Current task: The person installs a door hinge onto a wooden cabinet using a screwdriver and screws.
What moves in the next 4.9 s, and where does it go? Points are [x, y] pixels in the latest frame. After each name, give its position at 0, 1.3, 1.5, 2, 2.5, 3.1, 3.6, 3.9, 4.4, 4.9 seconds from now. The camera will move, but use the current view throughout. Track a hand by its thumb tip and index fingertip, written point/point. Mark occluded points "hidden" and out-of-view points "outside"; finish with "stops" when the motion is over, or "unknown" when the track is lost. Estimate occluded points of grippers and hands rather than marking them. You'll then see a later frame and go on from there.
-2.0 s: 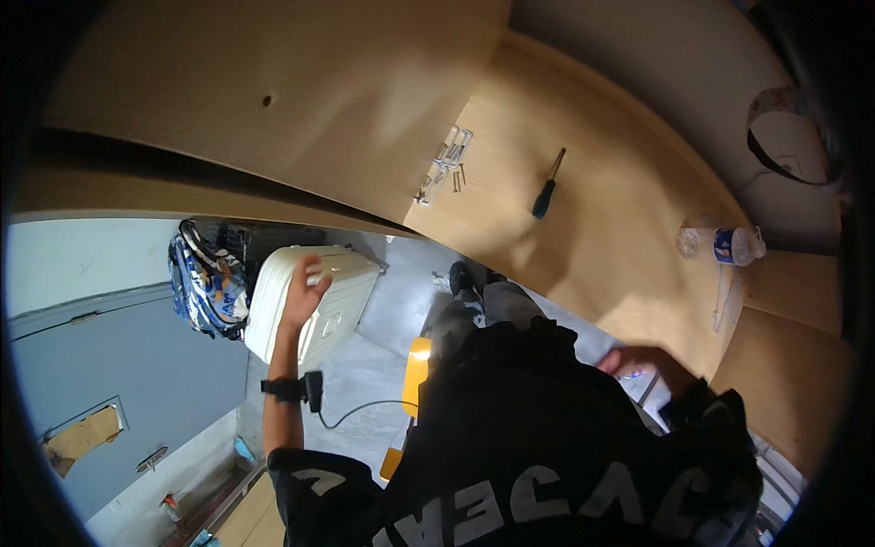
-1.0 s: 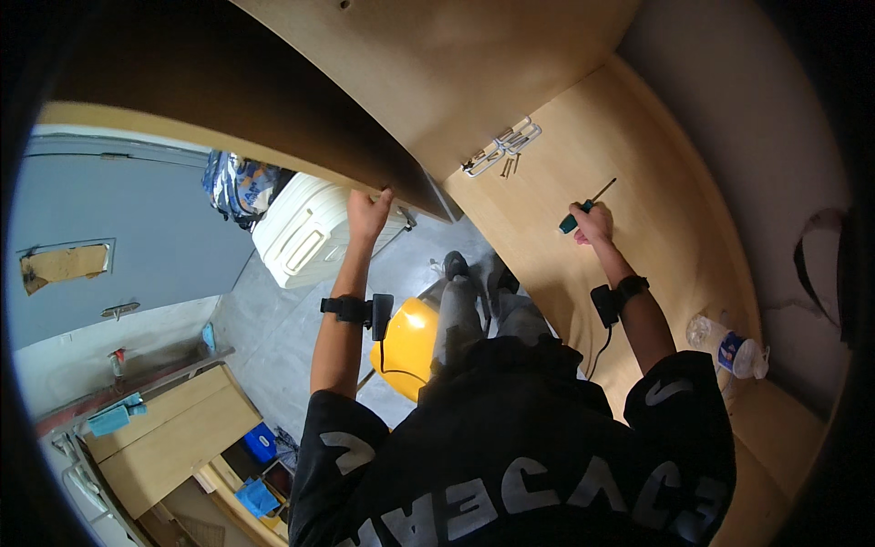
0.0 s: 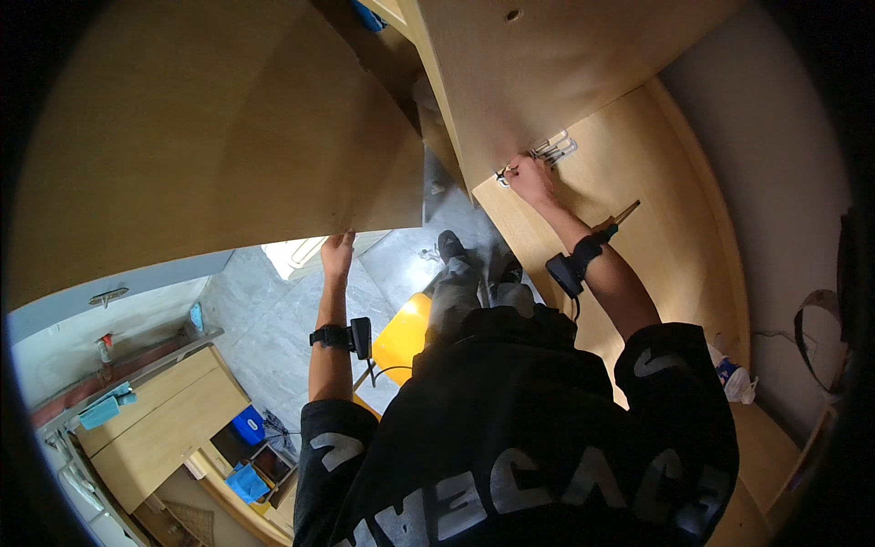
small dark metal hinge plate: [505, 174] [475, 215] [462, 212] [465, 216] [501, 221] [520, 234] [516, 239] [521, 247] [528, 249] [526, 257]
small screw: hidden hidden hidden hidden [521, 223] [526, 231] [524, 234] [531, 241] [535, 243] [528, 249]
left hand: [352, 231]/[350, 229] [472, 215]/[474, 213] [461, 216]/[463, 212] [456, 219]/[462, 214] [492, 222]/[498, 217] [512, 240]/[517, 233] [512, 246]/[514, 237] [514, 253]/[518, 244] [521, 257]/[524, 249] [520, 268]/[524, 259]
right hand: [512, 170]/[515, 168] [483, 219]/[475, 213] [499, 168]/[501, 166] [501, 171]/[509, 175] [524, 224]/[526, 220] [532, 236]/[533, 235] [534, 239]/[530, 231] [542, 249]/[538, 243] [542, 249]/[540, 239] [536, 251]/[536, 248]

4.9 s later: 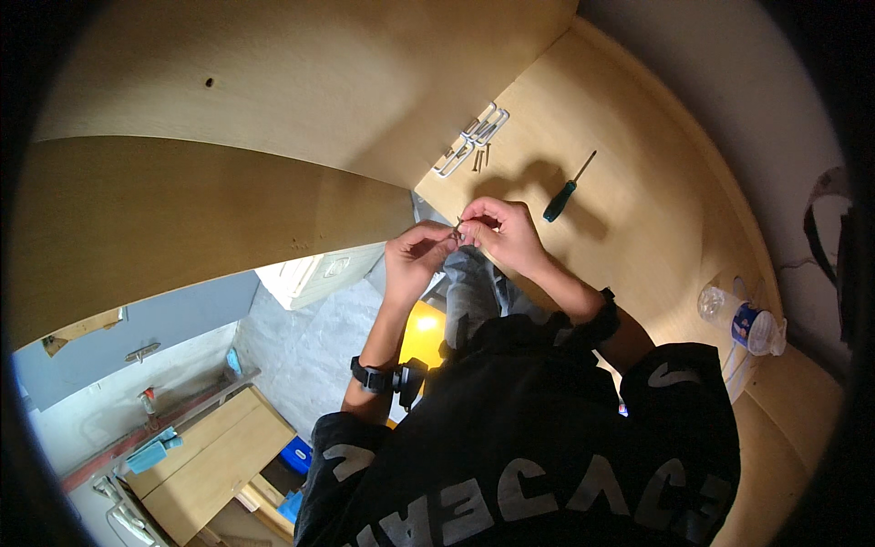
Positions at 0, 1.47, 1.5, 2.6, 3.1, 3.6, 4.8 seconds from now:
green-handled screwdriver: [569, 189] [587, 209] [590, 202] [452, 262] [411, 262] [387, 235] [374, 232]
small dark metal hinge plate: [455, 232] [459, 228] [447, 216] [384, 230] [360, 238] [332, 236] [318, 243]
small screw: [458, 224] hidden hidden [383, 228] [360, 236] [332, 235] hidden
left hand: [453, 243]/[454, 234] [442, 218]/[451, 210] [435, 212]/[446, 204] [378, 234]/[382, 216] [362, 244]/[359, 229] [344, 248]/[332, 230] [342, 251]/[330, 236]
right hand: [466, 225]/[466, 222] [573, 212]/[572, 215] [583, 208]/[580, 213] [487, 301]/[455, 266] [434, 288]/[406, 253] [402, 249]/[403, 229] [391, 242]/[385, 222]

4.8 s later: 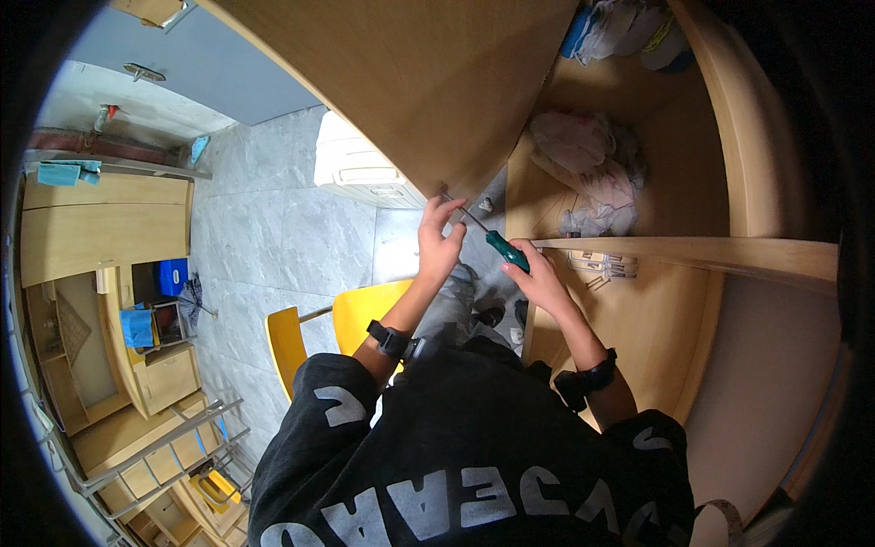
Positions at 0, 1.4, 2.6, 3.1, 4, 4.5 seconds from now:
green-handled screwdriver: [491, 235] [494, 231] [525, 232] [515, 227] [503, 234] [503, 232]
wooden cabinet door: [417, 68] [408, 58] [468, 83] [443, 70] [390, 50] [377, 51]
small dark metal hinge plate: [444, 196] [438, 194] [468, 199] [459, 196] [446, 194] [440, 193]
small screw: hidden [442, 195] [474, 205] [465, 200] stops
left hand: [459, 226]/[462, 203] [435, 199]/[432, 189] [462, 202]/[457, 193] [452, 202]/[449, 194] [440, 200]/[435, 193] [434, 198]/[432, 192]
right hand: [507, 264]/[513, 243] [538, 245]/[526, 247] [570, 256]/[572, 245] [559, 251]/[558, 241] [547, 251]/[534, 249] [534, 259]/[540, 241]

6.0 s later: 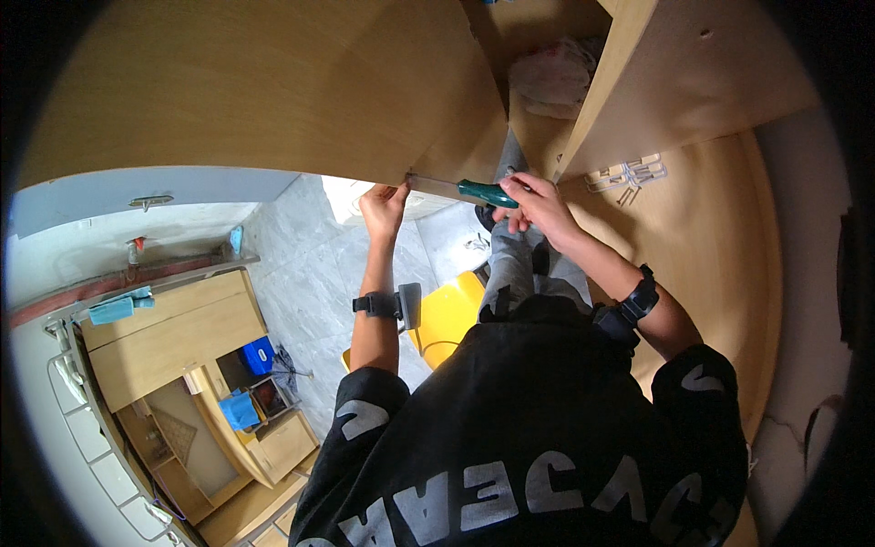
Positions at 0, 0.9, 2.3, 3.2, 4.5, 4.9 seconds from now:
green-handled screwdriver: [463, 186] [460, 181] [459, 185] [483, 201] [631, 221] [627, 251]
wooden cabinet door: [280, 89] [288, 89] [289, 86] [337, 65] [359, 81] [359, 81]
small screw: hidden hidden hidden hidden [593, 185] [580, 209]
left hand: [406, 182]/[403, 177] [405, 180]/[403, 176] [404, 180]/[403, 178] [397, 185]/[395, 179] [542, 198]/[548, 190] [568, 201]/[574, 202]
right hand: [505, 190]/[499, 189] [508, 198]/[498, 174] [493, 200]/[499, 181] [512, 218]/[508, 199] [654, 234]/[648, 248] [656, 267]/[649, 287]

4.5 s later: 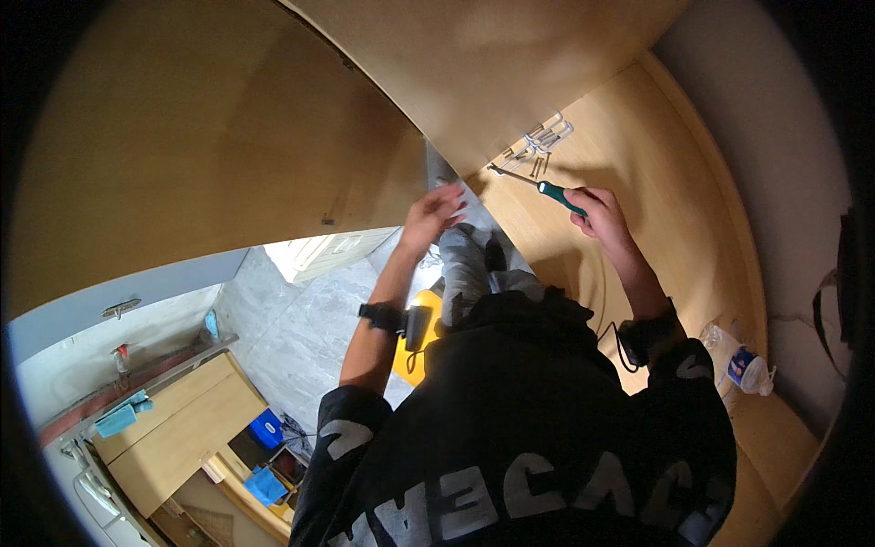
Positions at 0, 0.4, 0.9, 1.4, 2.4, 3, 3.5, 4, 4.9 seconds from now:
green-handled screwdriver: [543, 187] [543, 217] [516, 235] [452, 251] [405, 239] [426, 240] [395, 237] [392, 230] [390, 221]
small screw: [494, 168] [487, 195] [452, 222] [391, 247] [350, 238] [377, 253] [339, 224] stops
left hand: [454, 198]/[458, 188] [477, 192]/[484, 191] [446, 220]/[450, 218] [382, 246]/[386, 246] [335, 247]/[339, 242] [358, 255]/[363, 256] [332, 229]/[339, 224] stops
right hand: [570, 190]/[569, 206] [578, 221]/[579, 242] [550, 246]/[547, 245] [484, 265]/[477, 244] [428, 247]/[426, 244] [447, 242]/[442, 235] [420, 253]/[415, 239] [415, 245]/[411, 231] [414, 234]/[413, 221]

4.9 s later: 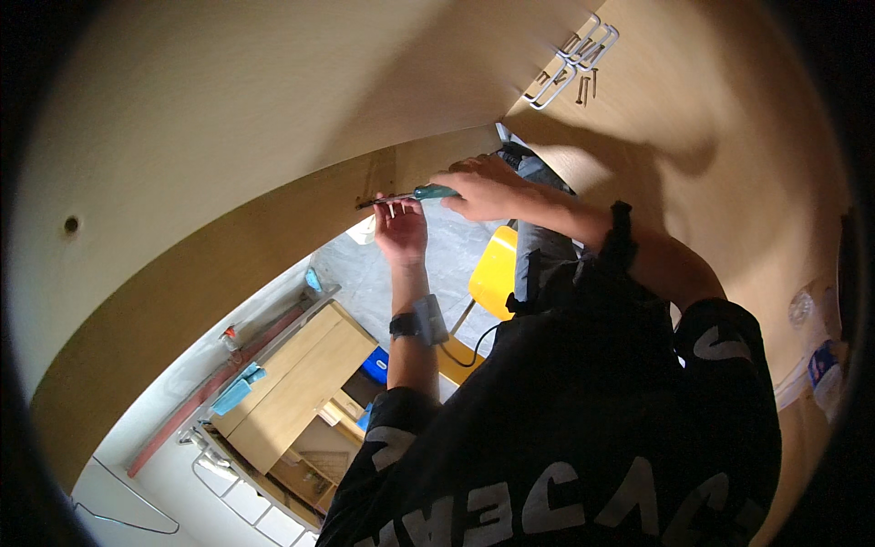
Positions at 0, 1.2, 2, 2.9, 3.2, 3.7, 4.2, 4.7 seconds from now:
green-handled screwdriver: [418, 193] [439, 164] stops
small screw: [372, 202] [386, 186] stops
left hand: [374, 206]/[377, 196] [438, 156]/[443, 149] [437, 151]/[445, 151] [439, 149]/[448, 154] [433, 159]/[435, 148] [438, 152]/[449, 157] [434, 161]/[434, 156] [433, 160]/[439, 155]
right hand: [447, 201]/[445, 186] [476, 140]/[475, 141] [476, 153]/[468, 136] [475, 152]/[462, 139] [470, 133]/[466, 130] [477, 154]/[465, 137] [471, 138]/[473, 145] [472, 140]/[473, 141]

